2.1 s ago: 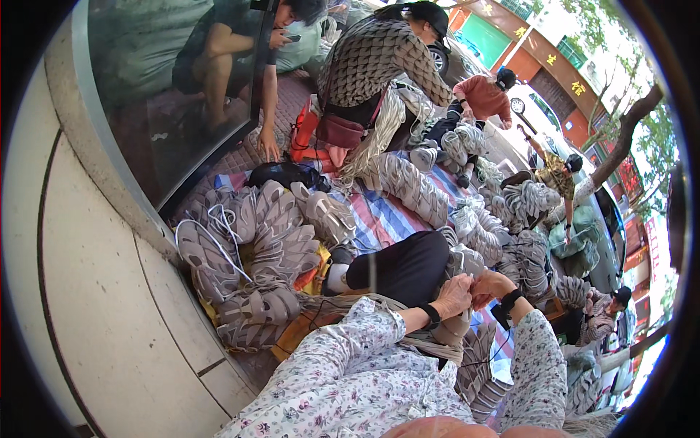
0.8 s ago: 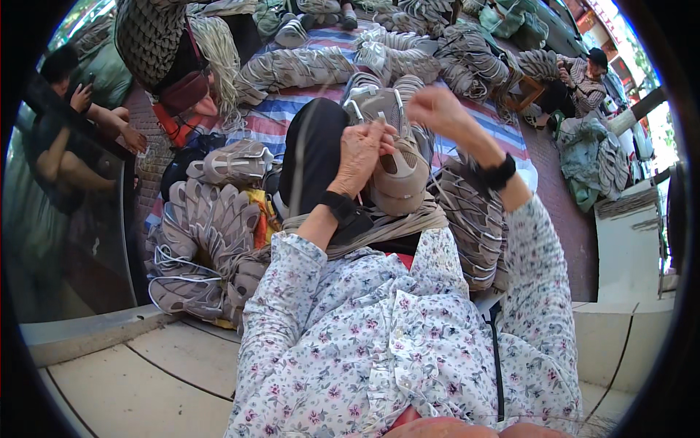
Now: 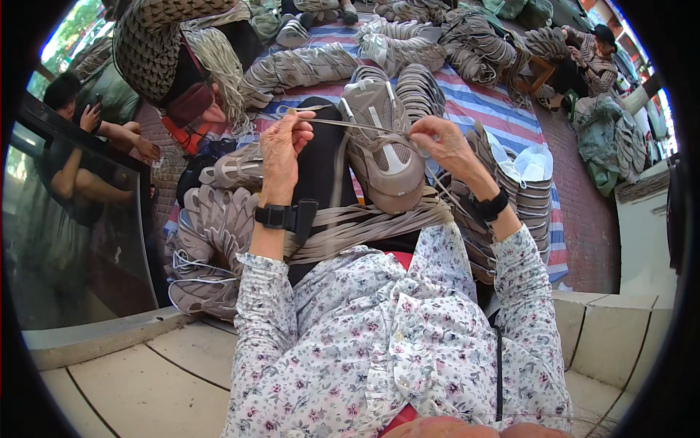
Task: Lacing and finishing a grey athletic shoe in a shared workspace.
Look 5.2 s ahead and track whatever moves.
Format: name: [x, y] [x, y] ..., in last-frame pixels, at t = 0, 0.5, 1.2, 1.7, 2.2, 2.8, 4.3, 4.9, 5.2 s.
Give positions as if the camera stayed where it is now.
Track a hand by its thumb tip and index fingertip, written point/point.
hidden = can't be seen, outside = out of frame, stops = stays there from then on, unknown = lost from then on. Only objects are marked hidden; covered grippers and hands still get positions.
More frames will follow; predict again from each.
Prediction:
flat grey shoelace: [374, 130] [369, 130] [364, 133] [358, 138] [367, 134] [379, 136] [381, 140] [387, 132] [379, 136]
left hand: [291, 109]/[309, 114] [273, 117]/[290, 119] [166, 152]/[174, 145] [95, 218]/[100, 210] [323, 135]/[321, 124] [351, 140]/[347, 147] [65, 231]/[67, 220] [152, 122]/[159, 112] [352, 132]/[352, 139]
right hand: [416, 136]/[416, 135] [415, 130]/[417, 128] [418, 121]/[417, 126] [406, 131]/[404, 130] [393, 129]/[397, 126] [406, 121]/[414, 126] [603, 169]/[601, 165] [626, 230]/[627, 223] [479, 130]/[475, 128]

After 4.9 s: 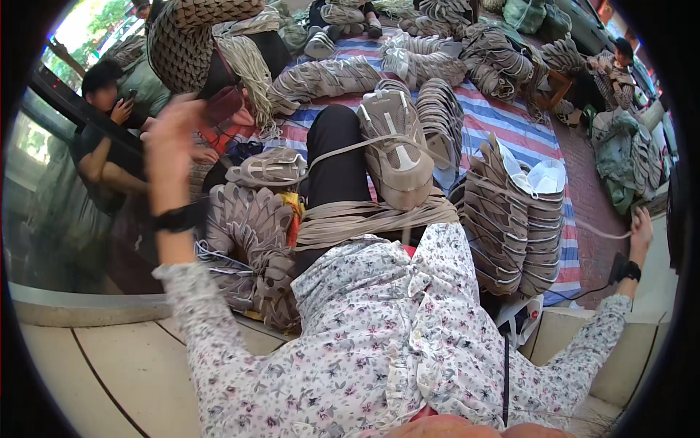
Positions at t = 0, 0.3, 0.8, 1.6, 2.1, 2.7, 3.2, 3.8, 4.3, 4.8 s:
grey athletic shoe upper: [396, 148] [396, 148] [396, 148] [396, 148] [396, 148] [381, 150] stops
flat grey shoelace: [394, 139] [377, 140] [379, 140] [380, 140] [380, 141] [367, 147] [370, 144] [389, 121] [397, 139] [394, 135]
left hand: [162, 139]/[168, 130] [351, 138]/[352, 145] [353, 148]/[352, 154] [359, 139]/[350, 143] [359, 141]/[354, 145] [352, 144]/[354, 151] [360, 144]/[355, 153] [372, 117]/[376, 118] [384, 123]/[388, 120] [387, 126]/[393, 119]
right hand: [640, 214]/[641, 206] [475, 123]/[471, 122] [419, 129]/[415, 130] [399, 119]/[401, 118] [396, 123]/[398, 123] [369, 134]/[364, 132] [374, 141]/[371, 138] [423, 92]/[426, 94] [412, 126]/[411, 128] [399, 130]/[401, 131]

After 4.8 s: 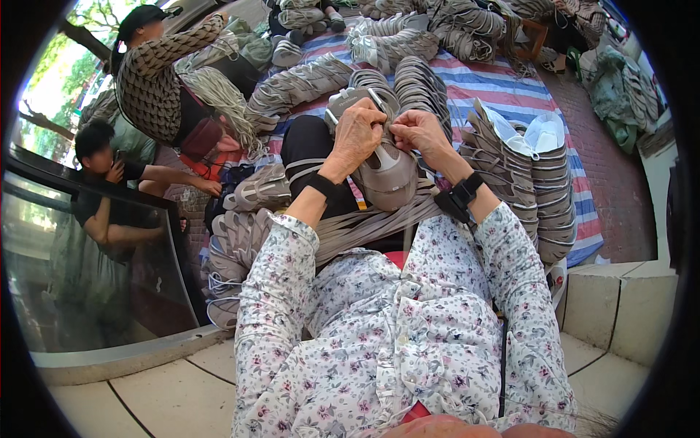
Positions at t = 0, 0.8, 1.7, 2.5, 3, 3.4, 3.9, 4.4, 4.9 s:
flat grey shoelace: [387, 131] [382, 134] [363, 136] [348, 142] [348, 142] [350, 141] stops
left hand: [379, 123]/[384, 116] [371, 123]/[369, 123] [269, 128]/[272, 126] [153, 217]/[153, 215] [166, 218]/[166, 216] [166, 224]/[166, 221] [164, 229]/[164, 226] [131, 263]/[130, 262] [102, 278]/[103, 279]
right hand: [391, 126]/[394, 127] [393, 128]/[396, 131] [412, 102]/[411, 103] [377, 134]/[381, 130] [383, 130]/[388, 127] [379, 125]/[381, 122] [378, 129]/[383, 131] [390, 124]/[397, 128] [383, 121]/[377, 116]

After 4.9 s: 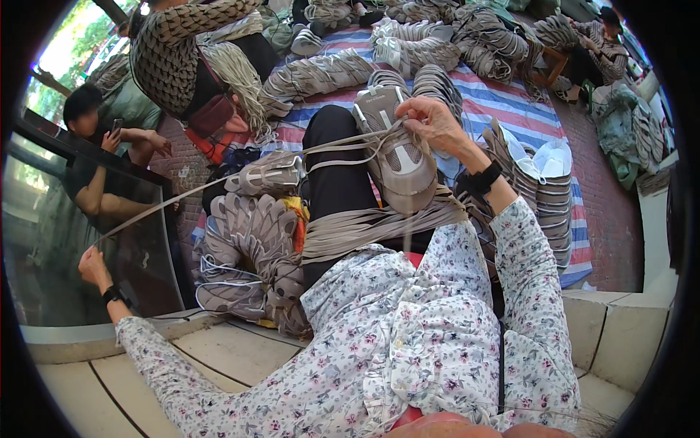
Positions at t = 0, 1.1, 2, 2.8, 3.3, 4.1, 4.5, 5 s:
flat grey shoelace: [374, 137] [389, 133] [393, 130] [390, 136] [388, 132] stops
left hand: [93, 245]/[93, 246] [359, 138]/[357, 142] [362, 135]/[360, 123] [364, 133]/[361, 148] [351, 134]/[348, 151] [332, 149]/[328, 166] [196, 165]/[204, 158] [106, 224]/[107, 216]
right hand: [407, 124]/[402, 118] [417, 103]/[413, 102] [440, 117]/[435, 106] [412, 125]/[406, 126] [421, 117]/[423, 122] [428, 106]/[433, 108] [472, 127]/[474, 129] [548, 122]/[544, 116]

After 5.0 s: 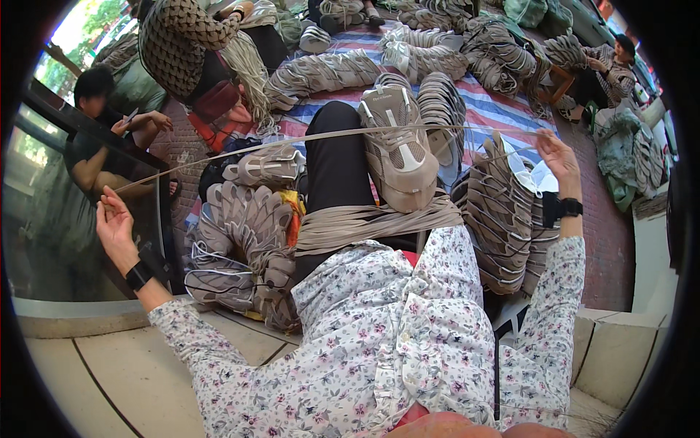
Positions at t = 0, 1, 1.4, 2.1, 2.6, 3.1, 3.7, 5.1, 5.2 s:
left hand: [100, 202]/[102, 194] [162, 129]/[170, 118] [361, 127]/[364, 135] [369, 135]/[369, 145] [373, 137]/[370, 146] [374, 133]/[367, 141] [369, 134]/[365, 143] [401, 122]/[404, 114] [401, 123]/[404, 115]
right hand: [550, 137]/[546, 130] [556, 150]/[554, 147] [426, 123]/[420, 120] [415, 118]/[412, 115] [387, 126]/[380, 121] [384, 132]/[379, 126] [385, 135]/[382, 132] [417, 125]/[418, 127] [417, 125]/[418, 127]

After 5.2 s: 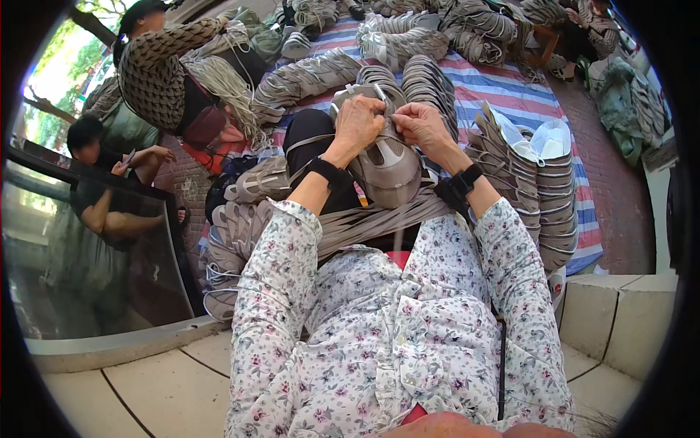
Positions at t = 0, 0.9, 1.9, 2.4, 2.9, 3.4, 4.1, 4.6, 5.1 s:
flat grey shoelace: [385, 126] [363, 126] [357, 128] [365, 125] [367, 124] [390, 115] [368, 128] stops
left hand: [379, 116]/[382, 107] [185, 157]/[186, 157] [127, 237]/[127, 237] [342, 139]/[346, 147] [339, 140]/[340, 145] [342, 124]/[341, 115] [339, 119]/[338, 136] [344, 124]/[340, 137] [323, 141]/[318, 149]
right hand: [395, 116]/[397, 117] [430, 62]/[429, 58] [390, 117]/[391, 112] [387, 112]/[389, 112] [406, 77]/[401, 79] [549, 48]/[547, 49] [381, 116]/[382, 114] [396, 123]/[400, 119] [406, 100]/[408, 110]

